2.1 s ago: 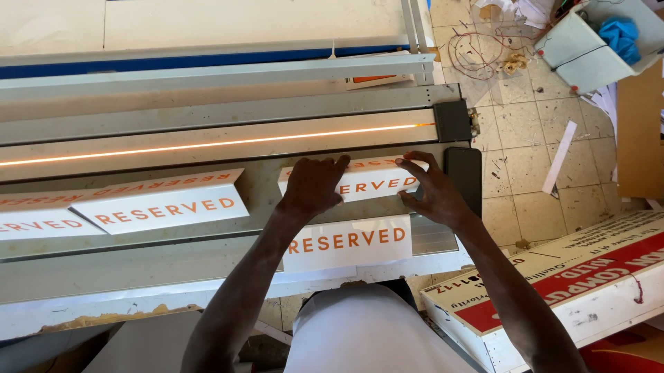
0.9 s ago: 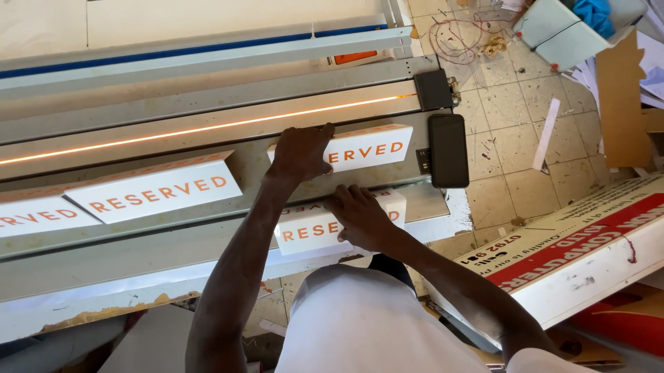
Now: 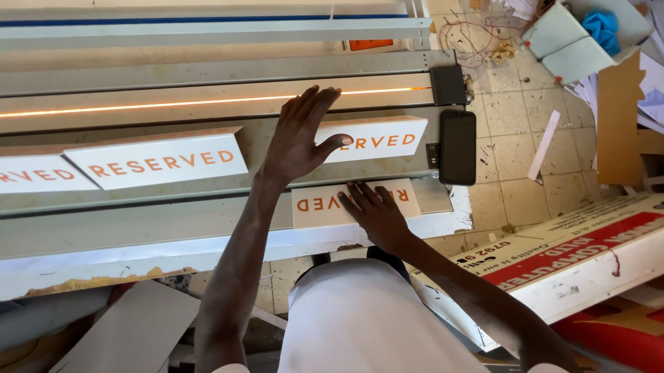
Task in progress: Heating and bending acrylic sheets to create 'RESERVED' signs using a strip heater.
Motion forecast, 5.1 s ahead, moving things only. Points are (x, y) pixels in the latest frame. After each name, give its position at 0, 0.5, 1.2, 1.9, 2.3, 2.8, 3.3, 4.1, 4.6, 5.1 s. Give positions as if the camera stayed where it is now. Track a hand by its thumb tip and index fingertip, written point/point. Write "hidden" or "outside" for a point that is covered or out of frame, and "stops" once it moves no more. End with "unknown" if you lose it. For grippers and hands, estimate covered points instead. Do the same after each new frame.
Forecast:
white folded RESERVED sign: (353, 203) (374, 141) (353, 138) (359, 135) (351, 134) stops
left hand: (353, 140)/(340, 92) (254, 158)/(258, 107) (310, 168)/(282, 115) (306, 171)/(283, 125) (288, 168)/(259, 123) (274, 180)/(267, 126) (262, 150)/(273, 147) (273, 121)/(269, 152) (278, 122)/(275, 152) (279, 122)/(280, 153)
right hand: (362, 223)/(339, 196) (413, 168)/(387, 112) (394, 163)/(411, 108) (401, 159)/(409, 110) (401, 164)/(408, 102) (403, 162)/(415, 103) (424, 140)/(427, 109) (436, 114)/(436, 140) (423, 114)/(424, 120) (419, 117)/(417, 117)

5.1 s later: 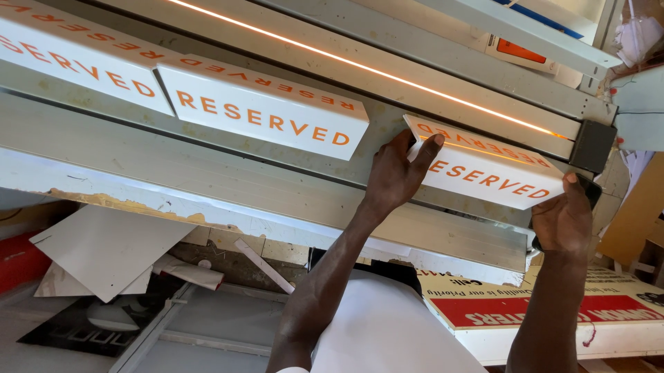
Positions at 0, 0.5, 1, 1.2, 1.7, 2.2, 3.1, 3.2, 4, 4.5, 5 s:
white folded RESERVED sign: (483, 165) (484, 168) (483, 169) (487, 173) (484, 179) (483, 170) (478, 171) (478, 171) (487, 176) (469, 236) (448, 243)
left hand: (440, 135)/(407, 160) (436, 141)/(420, 156) (430, 160)/(403, 148) (417, 157)/(412, 145) (436, 155)/(419, 164) (437, 144)/(422, 146) (382, 181)/(396, 162) (384, 179)/(397, 162) (398, 176)/(406, 169) (383, 250)/(376, 254) (373, 241)/(365, 242)
right hand: (566, 177)/(559, 172) (580, 177)/(562, 182) (582, 187)/(552, 197) (581, 192)/(551, 212) (566, 186)/(560, 192) (569, 181)/(556, 185) (580, 195)/(586, 180) (578, 195)/(585, 182) (586, 200)/(561, 210) (576, 250)/(557, 242) (543, 239)/(533, 238)

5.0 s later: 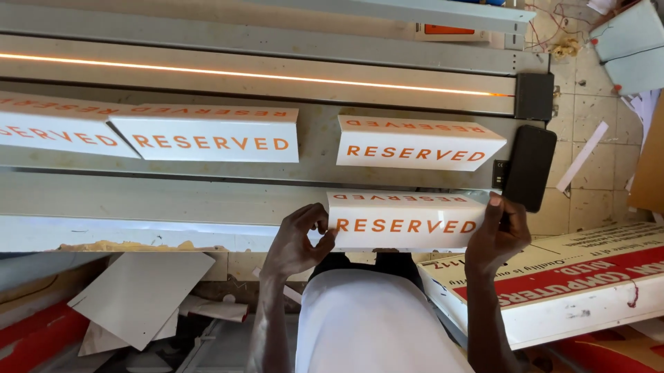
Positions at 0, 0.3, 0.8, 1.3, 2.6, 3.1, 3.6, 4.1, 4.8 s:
white folded RESERVED sign: (417, 144) (417, 144) (432, 139) (424, 88) (415, 71) (417, 70) (419, 71) (415, 73) (413, 73)
white folded RESERVED sign: (407, 220) (391, 210) stops
left hand: (334, 231)/(325, 233) (326, 177)/(320, 179) (356, 138)/(352, 124) (353, 68)/(351, 70) (352, 53)/(331, 24) (413, 63)/(395, 29) (405, 66)/(393, 30) (405, 75)/(395, 34) (401, 80)/(393, 35)
right hand: (498, 197)/(491, 198) (496, 183)/(491, 181) (512, 145)/(512, 130) (491, 72)/(488, 91) (470, 62)/(471, 73) (471, 60)/(475, 74) (453, 104)/(470, 49) (441, 93)/(454, 46) (442, 98)/(454, 47)

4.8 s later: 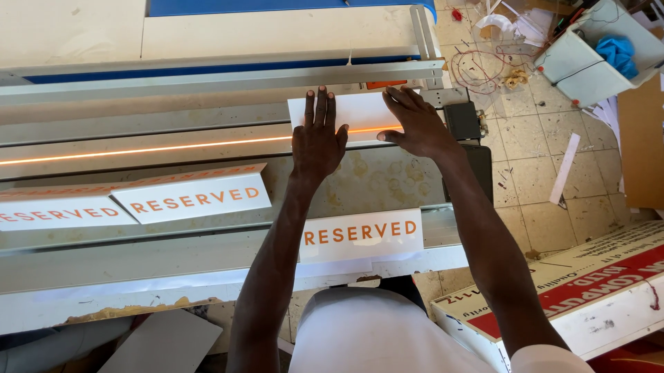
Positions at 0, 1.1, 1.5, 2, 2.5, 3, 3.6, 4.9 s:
white folded RESERVED sign: (355, 120) (354, 120) (355, 119) (355, 120) (355, 120) (354, 118) (356, 118) (365, 155)
left hand: (347, 127)/(332, 95) (346, 130)/(332, 94) (345, 130)/(332, 95) (344, 131)/(332, 95) (343, 129)/(332, 94) (342, 121)/(331, 92) (353, 146)/(337, 88) (352, 177)/(348, 168)
right hand: (383, 134)/(383, 96) (382, 135)/(383, 96) (381, 136)/(383, 96) (381, 137)/(383, 97) (382, 137)/(384, 97) (384, 133)/(385, 87) (384, 138)/(384, 92) (399, 176)/(401, 163)

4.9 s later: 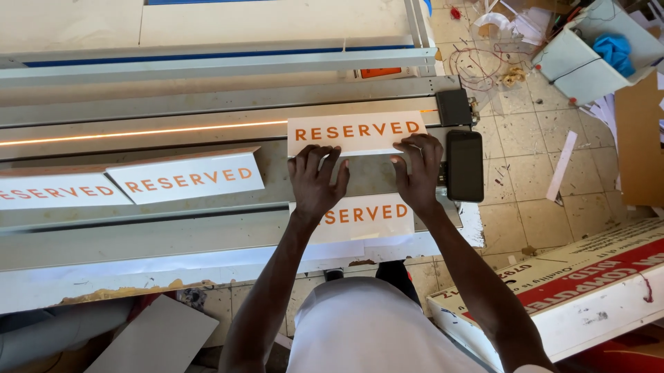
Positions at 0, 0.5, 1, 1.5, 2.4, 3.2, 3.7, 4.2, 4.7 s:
white folded RESERVED sign: (357, 135) (362, 157) (360, 159) (360, 159) hidden hidden hidden hidden hidden
white folded RESERVED sign: (355, 218) (355, 218) (354, 217) (389, 218) (358, 149) stops
left hand: (345, 160)/(341, 150) (325, 174)/(293, 131) (293, 190)/(275, 177) (317, 244)/(304, 233) (326, 168)/(291, 143) (313, 183)/(294, 137) (312, 182)/(295, 141) (316, 183)/(295, 142) (312, 161)/(296, 154)
right hand: (391, 157)/(393, 145) (395, 177)/(395, 173) (415, 204)/(417, 201) (471, 216)/(480, 211) (418, 143)/(423, 128) (406, 163)/(419, 130) (396, 172)/(411, 128) (435, 132)/(440, 165) (433, 134)/(438, 136)

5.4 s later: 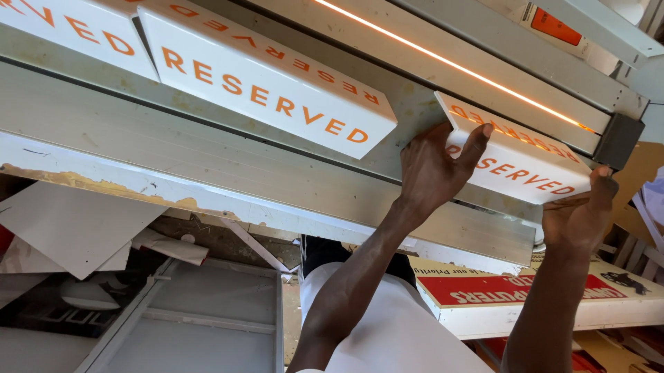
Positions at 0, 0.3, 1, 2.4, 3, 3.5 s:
white folded RESERVED sign: (514, 153) (517, 155) (563, 178) (556, 162) (492, 161) (523, 172)
left hand: (489, 131)/(461, 156) (494, 137)/(464, 159) (582, 229)/(543, 212) (449, 99)/(459, 95) (462, 127)/(442, 158) (498, 129)/(449, 161)
right hand: (599, 167)/(591, 193) (600, 173)/(586, 168) (625, 203)/(595, 169) (614, 220)/(608, 216) (550, 170)/(523, 179) (594, 178)/(560, 199)

